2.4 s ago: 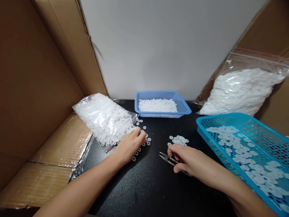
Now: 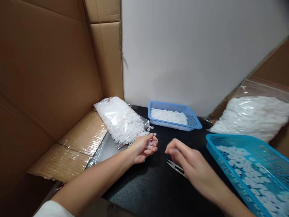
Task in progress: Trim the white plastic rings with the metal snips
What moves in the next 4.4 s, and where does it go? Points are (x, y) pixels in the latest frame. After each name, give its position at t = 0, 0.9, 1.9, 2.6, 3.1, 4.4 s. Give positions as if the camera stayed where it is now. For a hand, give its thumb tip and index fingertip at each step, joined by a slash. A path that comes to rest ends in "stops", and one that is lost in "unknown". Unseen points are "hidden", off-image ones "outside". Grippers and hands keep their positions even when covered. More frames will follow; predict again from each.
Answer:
handful of white plastic rings: (149, 144) (160, 149) (158, 147) (162, 152) (155, 147) (163, 152)
left hand: (156, 132)/(157, 140) (170, 141)/(168, 150) (167, 138)/(168, 145) (172, 143)/(168, 153) (171, 144)/(166, 144) (173, 150)/(168, 148)

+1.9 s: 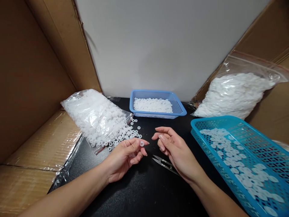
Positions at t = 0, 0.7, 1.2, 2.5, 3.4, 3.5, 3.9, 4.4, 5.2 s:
handful of white plastic rings: (141, 144) (147, 149) (138, 145) (146, 149) (144, 148) (144, 148) (146, 148) stops
left hand: (145, 139)/(148, 144) (151, 145)/(149, 155) (150, 146)/(146, 144) (152, 153)/(147, 150) (151, 151)/(146, 148) (151, 152)/(145, 148) (150, 147)/(144, 150) (147, 145)/(143, 146) (145, 143)/(142, 146)
right hand: (157, 134)/(155, 131) (143, 149)/(146, 149) (155, 139)/(158, 136) (149, 148)/(146, 148) (149, 149)/(144, 152) (149, 149)/(143, 150) (146, 148)/(142, 147) (142, 151)/(139, 139) (144, 147)/(141, 142)

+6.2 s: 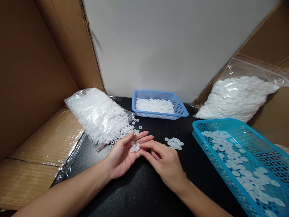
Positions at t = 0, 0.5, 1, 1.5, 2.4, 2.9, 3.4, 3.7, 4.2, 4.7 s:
handful of white plastic rings: (135, 148) (137, 148) (139, 148) (146, 146) (146, 152) (147, 153) (147, 153) (147, 153) (148, 147) (139, 154)
left hand: (134, 131)/(147, 133) (140, 133)/(147, 131) (140, 136)/(148, 131) (148, 142)/(151, 147) (148, 149)/(151, 153) (149, 147)/(148, 151) (151, 148)/(155, 154) (147, 144)/(151, 156) (149, 144)/(149, 144) (144, 147)/(145, 148)
right hand: (142, 148)/(138, 147) (138, 149)/(137, 145) (143, 149)/(140, 146) (149, 148)/(144, 142) (147, 153)/(143, 148) (146, 154)/(143, 150) (145, 156)/(142, 149) (148, 155)/(141, 149) (151, 148)/(148, 134) (153, 142)/(153, 130)

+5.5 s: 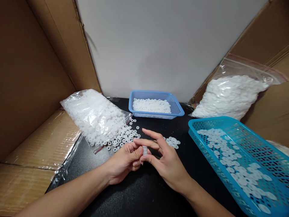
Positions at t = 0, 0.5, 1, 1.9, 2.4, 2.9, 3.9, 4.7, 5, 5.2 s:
metal snips: (156, 160) (156, 160) (156, 160) (156, 160) (156, 160) (156, 160) (160, 161) (157, 143) (155, 145) (154, 147)
handful of white plastic rings: (145, 151) (144, 150) (144, 154) (145, 154) (145, 155) (146, 155) (140, 141) (142, 143) stops
left hand: (148, 145)/(148, 154) (145, 144)/(149, 155) (148, 149)/(145, 158) (147, 149)/(149, 158) (148, 149)/(144, 156) (148, 150)/(148, 160) (144, 141)/(145, 136) (145, 140)/(148, 139) stops
right hand: (142, 154)/(140, 131) (144, 152)/(142, 148) (144, 156)/(142, 152) (145, 157)/(144, 152) (146, 157)/(143, 151) (144, 157)/(143, 150) (158, 155)/(155, 149) (159, 147)/(150, 129) (158, 147)/(147, 134) (158, 147)/(146, 135)

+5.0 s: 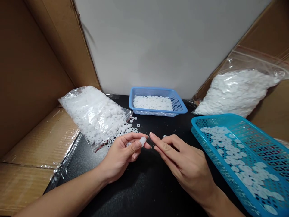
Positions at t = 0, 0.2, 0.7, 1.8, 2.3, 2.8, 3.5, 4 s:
metal snips: (157, 145) (156, 147) hidden (181, 138) (164, 144) (168, 156) (168, 159) (163, 158)
handful of white plastic rings: (142, 142) (142, 142) (143, 144) (146, 149) (148, 150) (147, 148) (145, 150) (144, 151)
left hand: (146, 139)/(149, 138) (146, 140)/(148, 138) (147, 141)/(150, 139) (152, 153)/(153, 145) (152, 154)/(153, 147) (150, 146)/(149, 145) (147, 144)/(145, 146) (147, 145)/(140, 141)
right hand: (160, 146)/(148, 133) (159, 146)/(147, 134) (160, 146)/(146, 136) (168, 133)/(165, 142) (147, 153)/(148, 144) (149, 150)/(143, 144) (148, 151)/(139, 144) (146, 152)/(139, 148)

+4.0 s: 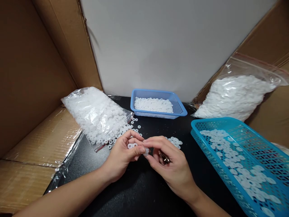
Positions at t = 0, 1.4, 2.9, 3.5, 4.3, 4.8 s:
metal snips: (164, 158) (167, 142) (146, 156) (143, 158) (147, 155) (149, 153)
handful of white plastic rings: (146, 151) (150, 139) (134, 157) (131, 159) (136, 156) (136, 157)
left hand: (150, 145)/(142, 142) (139, 131)/(139, 140) (135, 128)/(146, 138) (136, 128)/(144, 135) (140, 130)/(153, 144) (142, 132)/(154, 146)
right hand: (148, 152)/(142, 147) (148, 142)/(148, 137) (140, 151)/(130, 153) (137, 155)/(135, 161) (139, 149)/(142, 151) (140, 156)/(140, 158)

